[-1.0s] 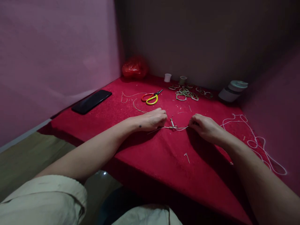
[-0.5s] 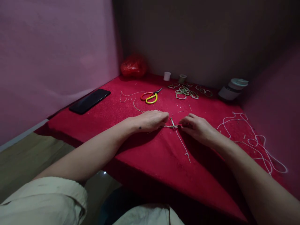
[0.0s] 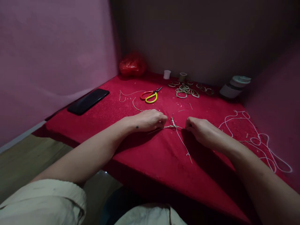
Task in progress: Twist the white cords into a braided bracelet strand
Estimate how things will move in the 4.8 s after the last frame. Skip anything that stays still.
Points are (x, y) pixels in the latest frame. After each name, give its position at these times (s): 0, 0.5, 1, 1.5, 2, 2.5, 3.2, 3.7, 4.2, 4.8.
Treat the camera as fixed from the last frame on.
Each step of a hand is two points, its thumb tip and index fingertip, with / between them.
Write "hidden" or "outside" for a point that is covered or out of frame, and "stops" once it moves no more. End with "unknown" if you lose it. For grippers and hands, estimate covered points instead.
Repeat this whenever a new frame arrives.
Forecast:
left hand: (163, 125)/(161, 128) (161, 128)/(160, 133) (164, 137)/(164, 140) (174, 126)/(172, 129) (174, 129)/(173, 126) (168, 127)/(167, 129) (168, 128)/(168, 132) (168, 127)/(170, 131) (168, 127)/(170, 132) (166, 127)/(168, 132)
right hand: (189, 128)/(190, 132) (193, 135)/(195, 139) (179, 129)/(179, 130) (175, 126)/(178, 129) (176, 127)/(176, 127) (176, 127)/(176, 131) (181, 130)/(177, 132) (178, 129)/(176, 132) (175, 129)/(176, 133) (178, 130)/(175, 135)

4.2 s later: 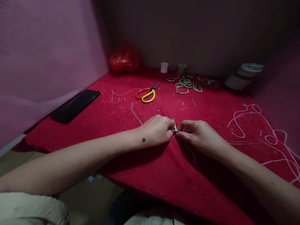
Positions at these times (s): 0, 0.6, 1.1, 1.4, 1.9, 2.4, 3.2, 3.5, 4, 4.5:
right hand: (178, 133)/(179, 136) (182, 133)/(179, 139) (180, 133)/(181, 137) (181, 131)/(182, 137) (185, 133)/(184, 135) (178, 129)/(181, 136) (183, 131)/(182, 132) (179, 130)/(180, 135) stops

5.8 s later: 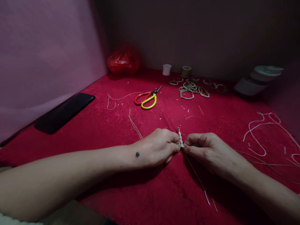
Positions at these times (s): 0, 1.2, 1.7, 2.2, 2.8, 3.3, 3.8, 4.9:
braided white cord bracelet strand: (181, 140) (181, 140) (181, 142) (180, 144) (187, 150) (185, 148) (191, 150) (186, 145)
left hand: (180, 149)/(176, 156) (179, 149)/(177, 157) (180, 152)/(178, 157) (167, 150)/(164, 159) (181, 176)/(175, 173) (185, 179)/(181, 182) (269, 103)/(244, 92) (138, 116)/(140, 118)
right hand: (185, 149)/(191, 155) (184, 148)/(189, 154) (184, 150)/(188, 153) (193, 160)/(201, 168) (200, 172)/(205, 176) (194, 173)/(180, 158) (197, 159)/(193, 160) (193, 150)/(188, 149)

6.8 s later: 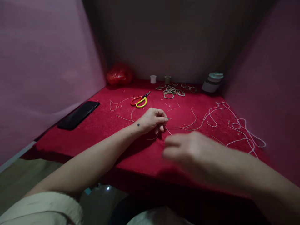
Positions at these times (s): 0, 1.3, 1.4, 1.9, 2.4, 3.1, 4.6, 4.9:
left hand: (168, 121)/(167, 122) (169, 123)/(168, 127) (168, 123)/(168, 127) (167, 126)/(168, 129) (165, 129)/(169, 131) (165, 126)/(166, 128) (164, 123)/(163, 126) (163, 122)/(163, 126)
right hand: (173, 154)/(172, 162) (176, 137)/(175, 141) (176, 136)/(175, 140) (170, 128)/(171, 130) (169, 120)/(171, 121) (168, 117)/(166, 115) (166, 118)/(166, 115) (165, 117)/(166, 114)

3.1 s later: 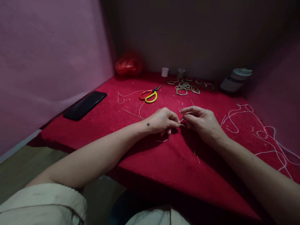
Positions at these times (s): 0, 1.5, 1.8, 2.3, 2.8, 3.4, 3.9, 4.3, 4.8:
left hand: (178, 126)/(180, 129) (177, 123)/(176, 126) (176, 122)/(175, 126) (176, 120)/(176, 124) (177, 121)/(177, 123) (176, 122)/(175, 125) (175, 122)/(175, 125) (174, 122)/(174, 122) (175, 122)/(174, 125)
right hand: (184, 117)/(181, 114) (180, 117)/(181, 115) (179, 116)/(181, 112) (181, 114)/(183, 112) (178, 116)/(181, 113) (177, 119)/(178, 121) (180, 121)/(175, 122) (180, 121)/(176, 124) (177, 126)/(174, 126)

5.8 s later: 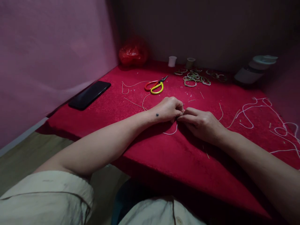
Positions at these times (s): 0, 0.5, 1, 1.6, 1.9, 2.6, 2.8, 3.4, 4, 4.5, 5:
braided white cord bracelet strand: (182, 114) (182, 113) (183, 113) (183, 114) (182, 114) (182, 116) (183, 115) (188, 114) (186, 114) (188, 118) (186, 115)
left hand: (179, 114)/(181, 117) (179, 114)/(181, 117) (180, 114)/(182, 117) (181, 115)/(183, 116) (181, 116)/(181, 116) (180, 124)/(177, 125) (181, 121)/(179, 122) (189, 115)/(189, 114) (176, 138)/(175, 137) (184, 118)/(184, 121) (183, 108)/(183, 110)
right hand: (184, 120)/(176, 121) (183, 119)/(175, 118) (187, 118)/(185, 121) (195, 108)/(197, 111) (194, 110)/(194, 111) (197, 109)/(194, 110) (199, 109)/(196, 110) (185, 114)/(188, 105) (186, 115)/(186, 106) (185, 117)/(185, 109) (186, 117)/(187, 108)

